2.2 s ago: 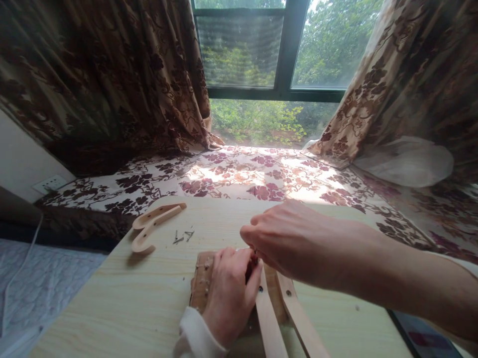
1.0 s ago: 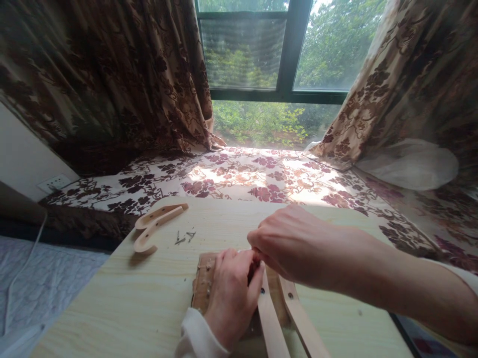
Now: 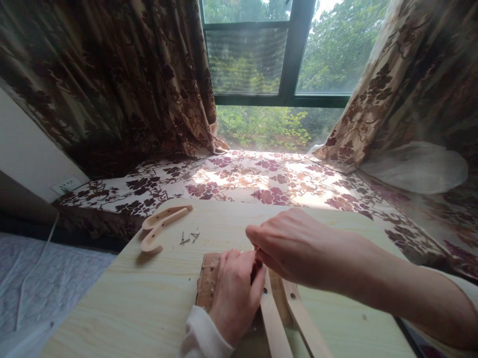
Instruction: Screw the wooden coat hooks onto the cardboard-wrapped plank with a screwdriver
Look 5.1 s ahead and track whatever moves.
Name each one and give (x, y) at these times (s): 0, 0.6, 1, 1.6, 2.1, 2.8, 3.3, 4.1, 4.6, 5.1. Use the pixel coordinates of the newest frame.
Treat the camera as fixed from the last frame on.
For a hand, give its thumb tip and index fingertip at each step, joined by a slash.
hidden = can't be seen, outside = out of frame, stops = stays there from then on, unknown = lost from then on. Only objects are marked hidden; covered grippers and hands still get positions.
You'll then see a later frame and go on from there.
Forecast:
red and black screwdriver: (258, 257) (261, 243) (266, 240) (265, 233) (265, 233) (269, 233) (267, 232) (268, 236) stops
left hand: (257, 266)/(260, 274) (258, 266)/(258, 274) (260, 266)/(259, 274) (261, 264)/(258, 274) (256, 268)/(259, 270) (246, 296)/(259, 285) (246, 297)/(258, 285) (246, 299)/(259, 285) (246, 302)/(259, 282) (252, 250)/(256, 250)
right hand: (268, 248)/(270, 255) (255, 250)/(268, 255) (265, 247)/(268, 248) (264, 244)/(270, 244) (262, 242)/(270, 243) (264, 242)/(272, 244) (262, 237)/(272, 239) (266, 243)/(271, 242) (265, 239)/(270, 240) (264, 241)/(267, 241)

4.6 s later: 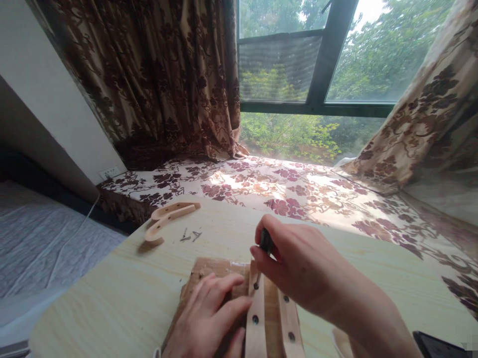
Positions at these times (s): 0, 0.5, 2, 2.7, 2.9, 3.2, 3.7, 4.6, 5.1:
red and black screwdriver: (265, 246) (264, 249) (258, 249) (255, 252) (249, 255) (270, 253) (265, 251) (260, 252) (263, 248)
left hand: (231, 326)/(250, 304) (249, 263)/(254, 263) (249, 262)/(251, 273) (229, 285)/(239, 282) (232, 314)/(248, 312) (228, 320)/(255, 308) (232, 307)/(251, 310) (236, 311)/(259, 299) (236, 313)/(260, 300)
right hand: (263, 252)/(268, 255) (261, 254)/(264, 255) (254, 259)/(266, 263) (251, 265)/(261, 267) (255, 270)/(265, 275) (266, 262)/(274, 267) (262, 261)/(267, 263) (258, 262)/(268, 268) (256, 257)/(268, 262)

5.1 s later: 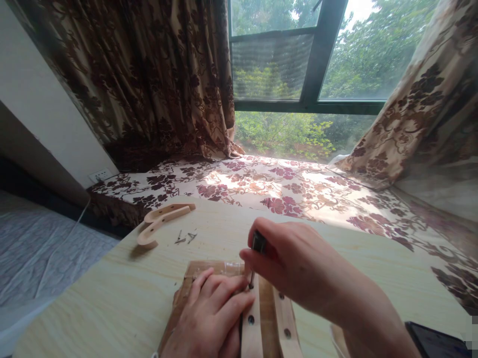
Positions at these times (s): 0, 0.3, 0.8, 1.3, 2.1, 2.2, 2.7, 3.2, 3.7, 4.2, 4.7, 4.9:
red and black screwdriver: (258, 248) (258, 249) (260, 245) (258, 247) (257, 249) (252, 256) (255, 252) (258, 247) (263, 244) (257, 247) (251, 256) (257, 245)

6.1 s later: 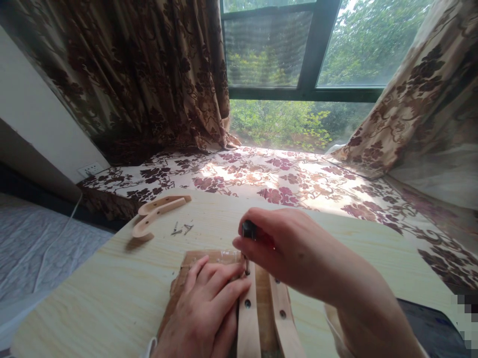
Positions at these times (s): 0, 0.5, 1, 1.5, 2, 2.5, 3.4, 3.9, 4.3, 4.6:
red and black screwdriver: (249, 234) (253, 231) (250, 237) (245, 244) (248, 239) (252, 232) (254, 231) (253, 234) (254, 231) (247, 237)
right hand: (242, 245)/(259, 252) (242, 240)/(256, 246) (240, 245)/(251, 250) (238, 254)/(248, 258) (242, 247)/(253, 254) (242, 239)/(254, 246) (242, 238)/(252, 243) (242, 242)/(247, 245) (242, 239)/(251, 244) (237, 246)/(250, 255)

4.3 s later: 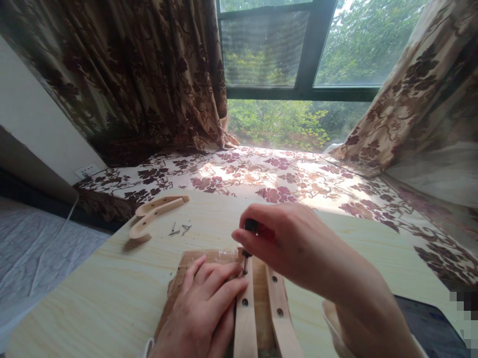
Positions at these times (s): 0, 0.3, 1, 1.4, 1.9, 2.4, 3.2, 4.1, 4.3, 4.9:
red and black screwdriver: (250, 231) (244, 237) (243, 245) (244, 240) (241, 247) (240, 241) (241, 249) (242, 239) (250, 234) (239, 249)
left hand: (226, 301)/(250, 285) (226, 302)/(249, 285) (225, 300)/(248, 284) (225, 302)/(248, 284) (227, 298)/(250, 283) (227, 297)/(248, 285) (233, 294)/(245, 285) (229, 294)/(248, 284) stops
right hand: (238, 238)/(248, 244) (233, 245)/(246, 255) (235, 252)/(240, 256) (235, 250)/(241, 253) (235, 255)/(241, 259) (230, 247)/(246, 255) (236, 256)/(239, 261) (235, 246)/(248, 257) (236, 243)/(247, 250) (229, 253)/(238, 262)

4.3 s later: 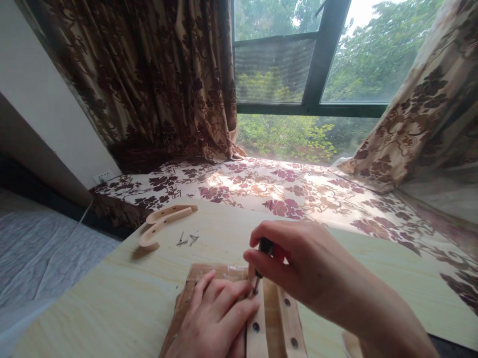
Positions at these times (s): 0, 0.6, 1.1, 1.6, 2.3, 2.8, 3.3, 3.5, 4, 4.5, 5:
red and black screwdriver: (264, 250) (254, 264) (259, 255) (263, 247) (258, 261) (259, 256) (261, 248) (258, 254) (261, 257) (260, 255) (262, 251)
right hand: (251, 258)/(262, 266) (245, 268)/(253, 279) (249, 263)/(260, 275) (252, 253)/(263, 264) (250, 268)/(255, 277) (250, 262)/(260, 273) (249, 256)/(261, 266) (250, 264)/(254, 267) (255, 263)/(260, 271) (250, 265)/(261, 275) (249, 259)/(262, 270)

